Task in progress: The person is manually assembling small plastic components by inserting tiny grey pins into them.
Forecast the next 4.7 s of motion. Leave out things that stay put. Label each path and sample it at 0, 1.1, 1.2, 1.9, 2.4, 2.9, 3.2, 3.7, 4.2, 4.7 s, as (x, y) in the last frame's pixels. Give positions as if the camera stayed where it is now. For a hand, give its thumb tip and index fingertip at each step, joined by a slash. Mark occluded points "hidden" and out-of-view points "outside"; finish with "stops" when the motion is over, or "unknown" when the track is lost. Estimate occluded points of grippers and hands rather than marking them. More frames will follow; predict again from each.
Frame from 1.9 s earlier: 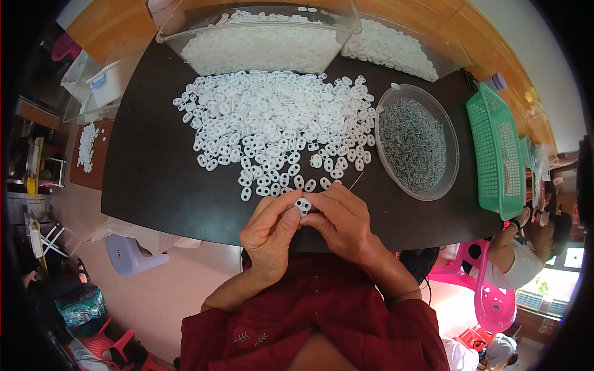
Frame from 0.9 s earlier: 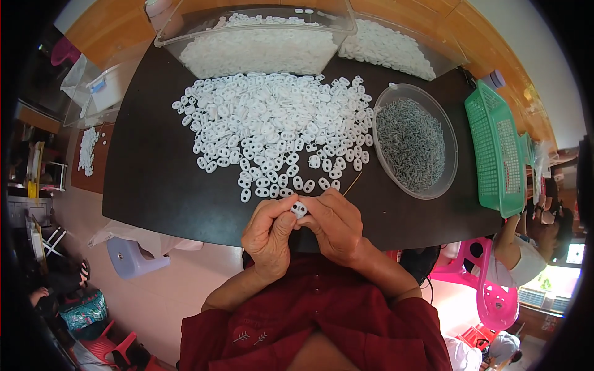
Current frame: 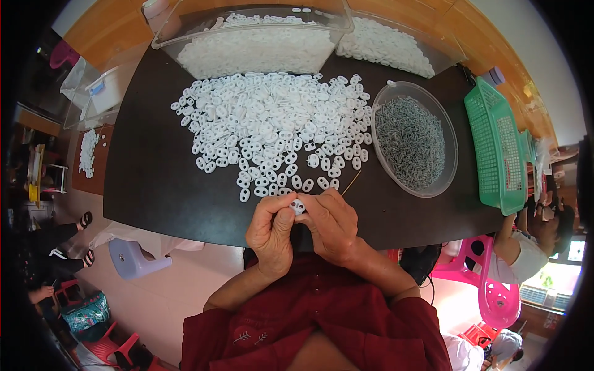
white oval plastic assembly: (298, 207) (296, 208) (296, 209) outside hidden hidden hidden hidden hidden hidden
white oval plastic piece: hidden hidden hidden hidden hidden hidden hidden (314, 165) (314, 171) (306, 184)
left hand: (289, 211)/(291, 197) (284, 211)/(287, 195) (285, 211)/(287, 194) (266, 195)/(263, 176) (284, 172)/(288, 163) (311, 168)/(313, 159) (306, 160)/(303, 159) (313, 167)/(318, 158) (315, 177)/(319, 160) (300, 187)/(306, 173)
right hand: (300, 212)/(303, 195) (300, 213)/(301, 197) (302, 213)/(302, 198) outside (422, 8)/(422, 3) (396, 114)/(395, 106) (385, 148)/(383, 141) (335, 173)/(333, 161) (322, 174)/(320, 165) (326, 169)/(325, 162)

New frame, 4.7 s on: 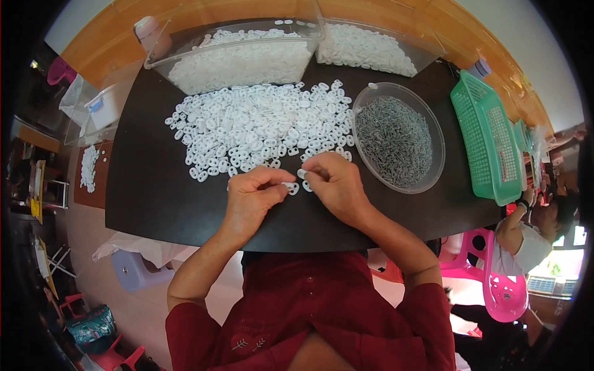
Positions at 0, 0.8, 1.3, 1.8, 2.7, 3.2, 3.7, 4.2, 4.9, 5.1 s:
white oval plastic piece: (291, 187) (305, 207) (307, 206) (307, 203) (305, 203) (304, 203) (306, 203) (307, 202) (309, 201) (305, 203)
left hand: (285, 190)/(290, 177) (303, 206)/(303, 204) stops
right hand: (310, 173)/(308, 166) (382, 162)/(381, 160) (368, 160)/(373, 160) (368, 155)/(369, 156) (361, 157)/(366, 158) (376, 149)/(379, 147) (372, 160)/(372, 159) (378, 153)/(380, 151) (369, 160)/(372, 160) (377, 155)/(375, 154)

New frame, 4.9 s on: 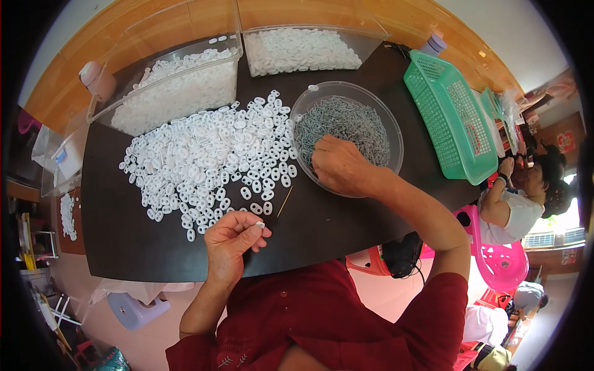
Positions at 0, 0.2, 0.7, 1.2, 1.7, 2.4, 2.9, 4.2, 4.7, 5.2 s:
white oval plastic piece: (260, 224) (256, 227) (255, 225) (254, 224) (257, 213) (254, 223) (246, 215) (235, 211) (242, 214) (245, 219)
tiny grey pin: hidden hidden hidden hidden (297, 195) (262, 223) (257, 223) (246, 223) (251, 215) (251, 219)
right hand: (320, 167)/(322, 167) (327, 161)/(324, 161) (323, 172)/(327, 170) (327, 162)/(330, 161) (305, 195)/(304, 189) (269, 223)/(266, 215) (263, 222)/(261, 212) (260, 220)/(257, 211) (258, 217)/(258, 213) (257, 221)/(258, 218)

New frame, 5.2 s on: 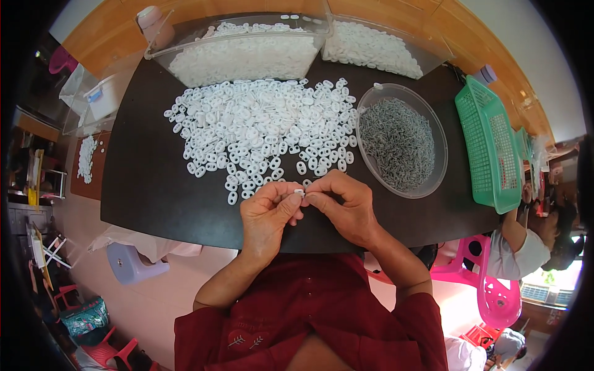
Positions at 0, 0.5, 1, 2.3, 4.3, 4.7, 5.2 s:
white oval plastic piece: (299, 192) (299, 192) (300, 196) (277, 188) (291, 188) (290, 189) (295, 195)
left hand: (297, 194)/(300, 189) (297, 194)/(300, 190) (299, 199)/(301, 191) (277, 193)/(276, 185) (293, 192)/(291, 186) (294, 192)/(292, 186) (296, 200)/(292, 180)

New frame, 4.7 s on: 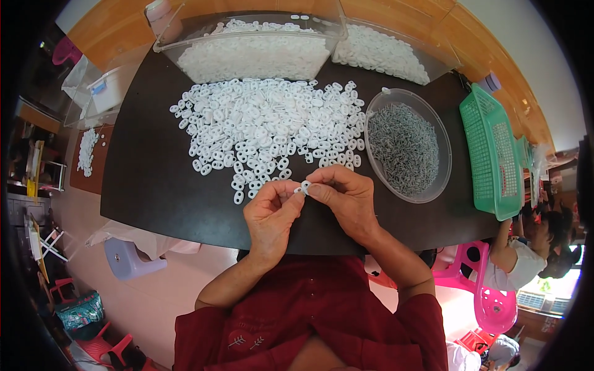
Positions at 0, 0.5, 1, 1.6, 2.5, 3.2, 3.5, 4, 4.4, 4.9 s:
white oval plastic piece: (298, 190) (302, 196) (304, 198) (302, 197) (305, 196) (300, 201) (298, 203) (294, 208) (297, 209) (396, 68)
white oval plastic piece: (305, 186) (304, 190) (307, 193) (304, 194) (306, 194) (301, 198) (298, 201) (294, 207) (297, 209) (396, 68)
left hand: (302, 193)/(299, 187) (303, 202)/(299, 181) (308, 204)/(303, 181) (305, 203)/(301, 182) (299, 200)/(300, 182) (297, 205)/(296, 186) (292, 207)/(291, 188) (287, 212)/(287, 196) (288, 210)/(290, 198) (256, 192)/(253, 175)
right hand: (312, 189)/(310, 181) (314, 192)/(312, 185) (315, 192)/(312, 186) (315, 195)/(311, 188) (309, 204)/(312, 182) (302, 211)/(310, 187) (297, 213)/(305, 190) (293, 216)/(300, 196) (296, 214)/(302, 198) (400, 76)/(404, 65)

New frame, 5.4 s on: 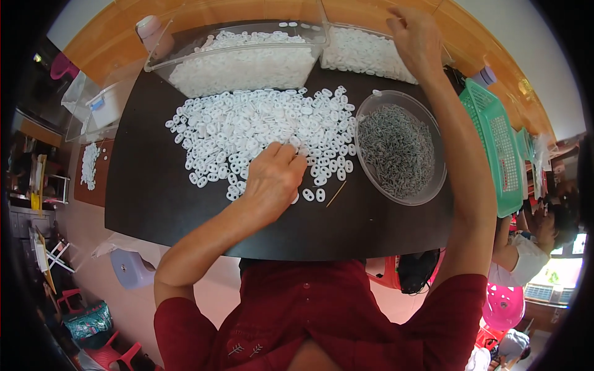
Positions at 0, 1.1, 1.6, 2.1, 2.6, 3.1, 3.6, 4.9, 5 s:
white oval plastic piece: hidden hidden hidden (292, 197) (296, 203) (295, 200) (295, 198) (274, 197) (273, 196)
left hand: (290, 175)/(295, 171) (295, 165)/(299, 161) (293, 170)/(298, 164) (292, 198)/(293, 193) (297, 206)/(299, 203) (296, 203)/(297, 198) (293, 201)/(296, 196) unknown
right hand: (393, 21)/(396, 12) (320, 186)/(318, 185) (329, 184)/(329, 177) (311, 206)/(311, 193) (308, 208)/(310, 197) (305, 206)/(306, 194) (305, 202)/(304, 196) (307, 169)/(312, 166) (307, 170)/(305, 165)

